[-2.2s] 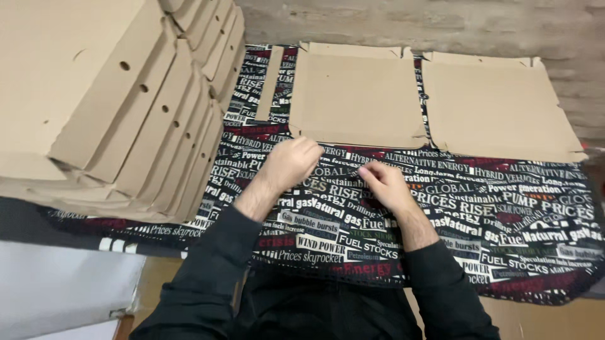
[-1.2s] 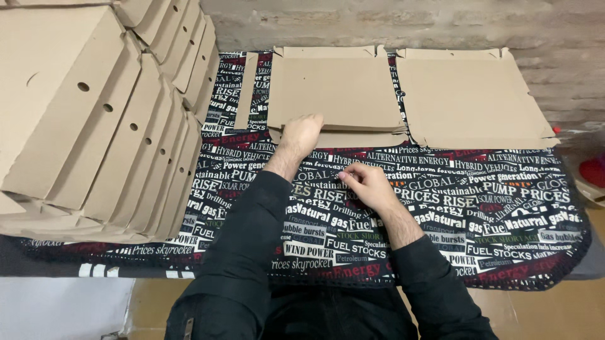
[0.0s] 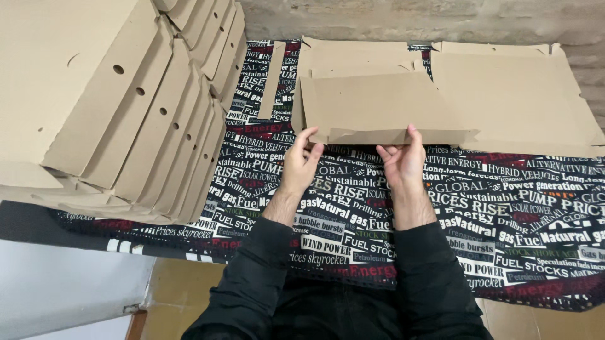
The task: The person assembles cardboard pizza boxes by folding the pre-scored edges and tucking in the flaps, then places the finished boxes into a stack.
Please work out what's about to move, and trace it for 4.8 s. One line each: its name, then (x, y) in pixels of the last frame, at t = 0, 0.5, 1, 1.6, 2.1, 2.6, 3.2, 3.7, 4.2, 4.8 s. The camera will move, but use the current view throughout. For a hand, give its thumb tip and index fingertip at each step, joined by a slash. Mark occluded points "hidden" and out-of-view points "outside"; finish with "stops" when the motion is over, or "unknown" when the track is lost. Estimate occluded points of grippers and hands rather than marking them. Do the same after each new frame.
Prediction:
cardboard pizza box base: (376, 107) (379, 105) (364, 103) (354, 112) (360, 106) (381, 107) (383, 109) (384, 109) (391, 105) (377, 102)
left hand: (321, 144)/(316, 128) (331, 148)/(314, 121) (296, 137)/(295, 133) (268, 129)/(273, 143) (308, 139)/(274, 112) (338, 164)/(339, 161) (337, 160)/(338, 159) (339, 159)/(341, 158) (336, 159)/(337, 158) (312, 141)/(307, 135)
right hand: (412, 124)/(401, 131) (396, 126)/(390, 135) (458, 148)/(425, 131) (442, 127)/(410, 122) (420, 125)/(408, 124) (419, 130)/(412, 134) (420, 127)/(415, 133) (411, 127)/(410, 133) stops

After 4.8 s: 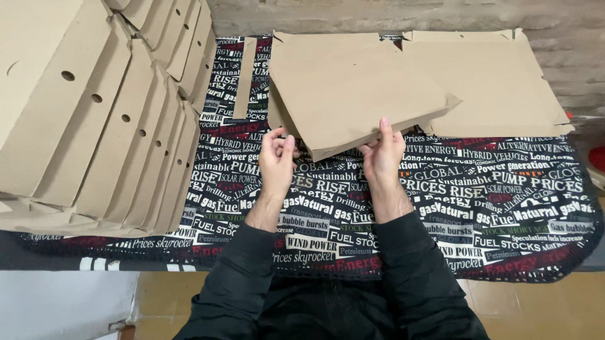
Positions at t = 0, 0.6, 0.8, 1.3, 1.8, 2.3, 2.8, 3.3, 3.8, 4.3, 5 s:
cardboard pizza box base: (352, 94) (334, 96) (351, 117) (357, 105) (366, 90) (366, 85) (338, 76) (351, 111) (342, 118) (330, 87) (330, 122)
left hand: (289, 139)/(283, 132) (268, 130)/(271, 127) (268, 134)/(265, 137) (231, 131)/(267, 128) (318, 158)/(314, 153) (319, 158)/(318, 159) (275, 134)/(279, 131) (268, 136)/(273, 139) (266, 131)/(273, 135) (256, 132)/(272, 119) (261, 135)/(261, 121)
right hand: (386, 121)/(384, 125) (451, 125)/(410, 103) (453, 120)/(412, 104) (436, 106)/(404, 106) (395, 121)/(390, 120) (387, 125)/(387, 122) (363, 133)/(366, 124) (463, 124)/(419, 108) (421, 119)/(404, 125) (376, 121)/(378, 127) (439, 110)/(406, 101)

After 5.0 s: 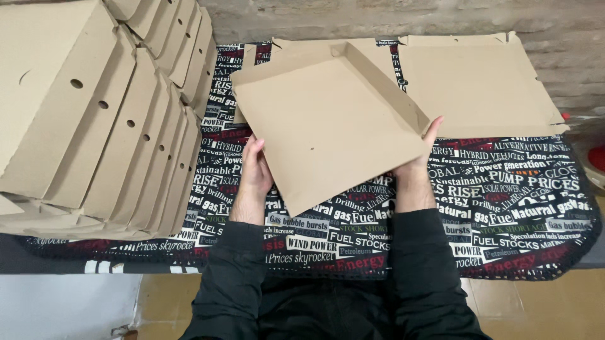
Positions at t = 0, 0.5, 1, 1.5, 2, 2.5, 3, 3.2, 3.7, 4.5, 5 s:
cardboard pizza box base: (329, 125) (333, 131) (324, 110) (332, 127) (323, 139) (327, 142) (326, 142) (326, 142) (325, 141) (318, 141) (318, 141)
cardboard pizza box lid with holes: (476, 85) (476, 85) (476, 85) (476, 85) (476, 85) (476, 85) (474, 83) (476, 82) (489, 62) (430, 128) (429, 129)
left hand: (261, 138)/(261, 125) (270, 137)/(278, 127) (271, 134)/(262, 126) (278, 145)/(269, 131) (276, 149)/(263, 130) (274, 146)/(264, 130) (273, 146)/(262, 132) (273, 145)/(262, 132) (264, 140)/(257, 129) (356, 141)/(348, 131) (361, 145)/(362, 142)
right hand: (435, 112)/(403, 104) (408, 130)/(394, 130) (371, 133)/(373, 127) (419, 126)/(422, 125) (390, 167)/(395, 163) (433, 136)/(445, 132) (441, 130)/(440, 134) (448, 131)/(447, 135) (478, 65)/(482, 66) (399, 142)/(398, 140) (387, 147)/(388, 144)

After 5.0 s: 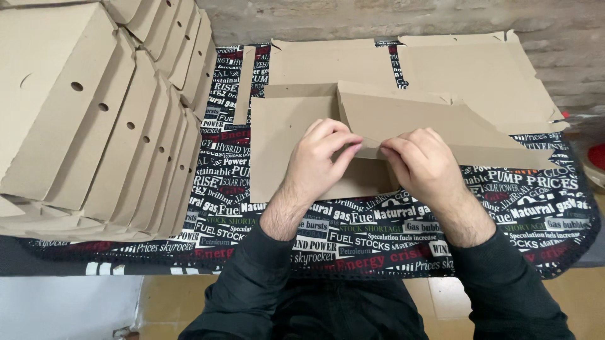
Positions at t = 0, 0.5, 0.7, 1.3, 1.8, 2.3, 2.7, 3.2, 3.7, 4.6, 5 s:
cardboard pizza box lid with holes: (423, 127) (424, 128) (420, 126) (367, 98) (345, 113) (341, 95) (329, 102) (331, 144) (342, 102) (380, 100) (381, 96)
left hand: (359, 145)/(360, 142) (363, 160)/(364, 142) (358, 151)/(354, 134) (260, 138)/(252, 129) (251, 143)/(245, 131) (257, 128)/(242, 122) (268, 136)/(256, 124) (259, 140)/(257, 122) (218, 135)/(254, 120) (341, 169)/(340, 169) (340, 167)/(340, 168)
right hand: (385, 147)/(386, 143) (386, 148)/(385, 146) (367, 191)/(368, 186) (468, 115)/(439, 115) (408, 119)/(413, 118) (382, 130)/(382, 119) (440, 132)/(384, 91) (451, 130)/(407, 121) (426, 101)/(407, 123) (422, 119)/(420, 120) (405, 122)/(410, 121)

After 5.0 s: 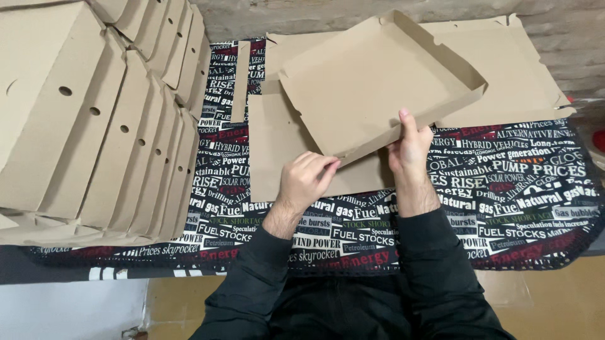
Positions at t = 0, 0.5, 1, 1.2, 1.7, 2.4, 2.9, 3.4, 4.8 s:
cardboard pizza box base: (307, 148) (307, 148) (307, 148) (307, 148) (307, 148) (314, 143) (316, 137) (320, 137) hidden
cardboard pizza box lid with holes: (376, 87) (375, 85) (375, 68) (350, 75) (359, 104) (433, 70) (497, 54) (410, 42) (323, 130)
left hand: (337, 161)/(337, 162) (336, 160)/(337, 160) (310, 148)/(291, 127) (297, 145)/(288, 127) (267, 150)/(272, 135) (267, 184)/(233, 155) (278, 198)/(255, 165) (281, 204)/(269, 182) (278, 199)/(267, 188)
right hand: (403, 112)/(408, 111) (399, 114)/(405, 112) (405, 112)/(410, 105) (383, 127)/(388, 119) (467, 109)/(437, 96) (494, 108)/(480, 87) (558, 70)/(561, 82) (431, 41)/(452, 53) (330, 190)/(322, 168)

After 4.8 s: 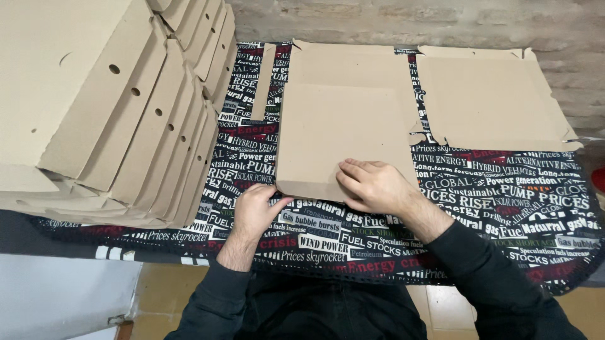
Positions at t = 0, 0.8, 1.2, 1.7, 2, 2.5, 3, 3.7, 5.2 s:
cardboard pizza box lid with holes: (342, 139) (344, 141) (343, 140) (346, 120) (342, 111) (213, 54) outside outside (47, 66)
left hand: (289, 201)/(279, 189) (297, 201)/(286, 169) (286, 174)/(272, 162) (333, 159)/(314, 157) (334, 153)/(320, 147) (70, 137)/(70, 114) outside (7, 164)/outside (325, 150)/(320, 143)
right hand: (342, 198)/(336, 175) (390, 168)/(407, 152) (402, 165)/(409, 158) (414, 160)/(418, 151) (426, 160)/(422, 151) (411, 166)/(407, 162) (414, 159)/(411, 158) (409, 162)/(410, 163) (379, 186)/(380, 190)

